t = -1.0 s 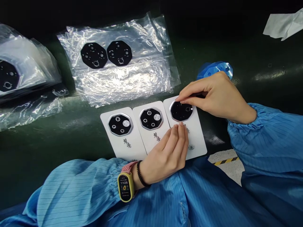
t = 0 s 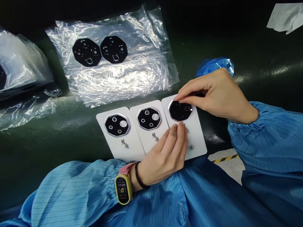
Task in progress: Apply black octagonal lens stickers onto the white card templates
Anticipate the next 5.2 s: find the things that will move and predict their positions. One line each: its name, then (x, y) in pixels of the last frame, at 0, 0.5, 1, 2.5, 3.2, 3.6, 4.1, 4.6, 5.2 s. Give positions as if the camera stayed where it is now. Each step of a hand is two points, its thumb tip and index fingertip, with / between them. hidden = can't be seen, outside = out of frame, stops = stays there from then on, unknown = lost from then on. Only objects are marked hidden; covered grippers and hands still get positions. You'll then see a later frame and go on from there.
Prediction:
white card template: (188, 129) (188, 129) (188, 129) (188, 129) (188, 129) (188, 129) (191, 133) (192, 137) (194, 136)
black octagonal lens sticker: (180, 110) (181, 110) (179, 110) (182, 108) (181, 104) (182, 106) (191, 114) (194, 120) (196, 128)
left hand: (183, 143)/(185, 127) (183, 141)/(185, 126) (183, 141)/(185, 126) (182, 145)/(188, 127) (185, 146)/(191, 131) (181, 145)/(186, 127) (180, 133)/(184, 115) (176, 119)/(174, 139) (178, 132)/(208, 123)
right hand: (178, 98)/(171, 100) (180, 96)/(173, 103) (182, 94)/(170, 103) (186, 97)/(180, 104) (182, 103)/(172, 103) (203, 84)/(185, 80) (198, 98)/(199, 77) (208, 99)/(217, 68) (203, 119)/(202, 123)

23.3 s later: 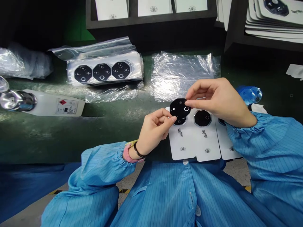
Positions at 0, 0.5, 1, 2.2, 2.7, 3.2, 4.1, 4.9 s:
black octagonal lens sticker: (180, 108) (180, 115) stops
left hand: (181, 118)/(171, 123) (174, 134)/(176, 134) (173, 136)/(179, 128) (173, 136)/(181, 126) (174, 136)/(181, 125) (173, 137)/(180, 124) (173, 136)/(179, 124) (174, 135)/(181, 121)
right hand: (181, 104)/(186, 101) (183, 107)/(184, 107) (182, 109)/(182, 112) (183, 108)/(182, 114) (185, 109)/(179, 118) (183, 111)/(180, 118) (185, 111)/(181, 118) (188, 124)/(185, 126)

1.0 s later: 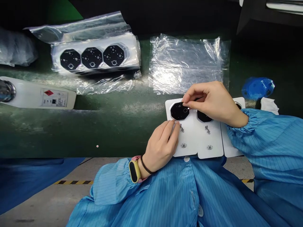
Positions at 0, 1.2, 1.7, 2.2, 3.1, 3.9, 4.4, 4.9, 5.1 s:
left hand: (174, 132)/(180, 124) (173, 132)/(183, 121) (174, 132)/(182, 120) (173, 133)/(182, 119) (174, 132)/(181, 120) (175, 131)/(183, 115) (173, 132)/(182, 115) (174, 132)/(179, 111) (176, 132)/(174, 109)
right hand: (184, 102)/(184, 106) (185, 102)/(184, 108) (187, 102)/(181, 112) (186, 105)/(182, 113) (187, 105)/(182, 112) (190, 119)/(187, 121) (197, 105)/(186, 101) (193, 99)/(188, 98) (193, 100)/(192, 93)

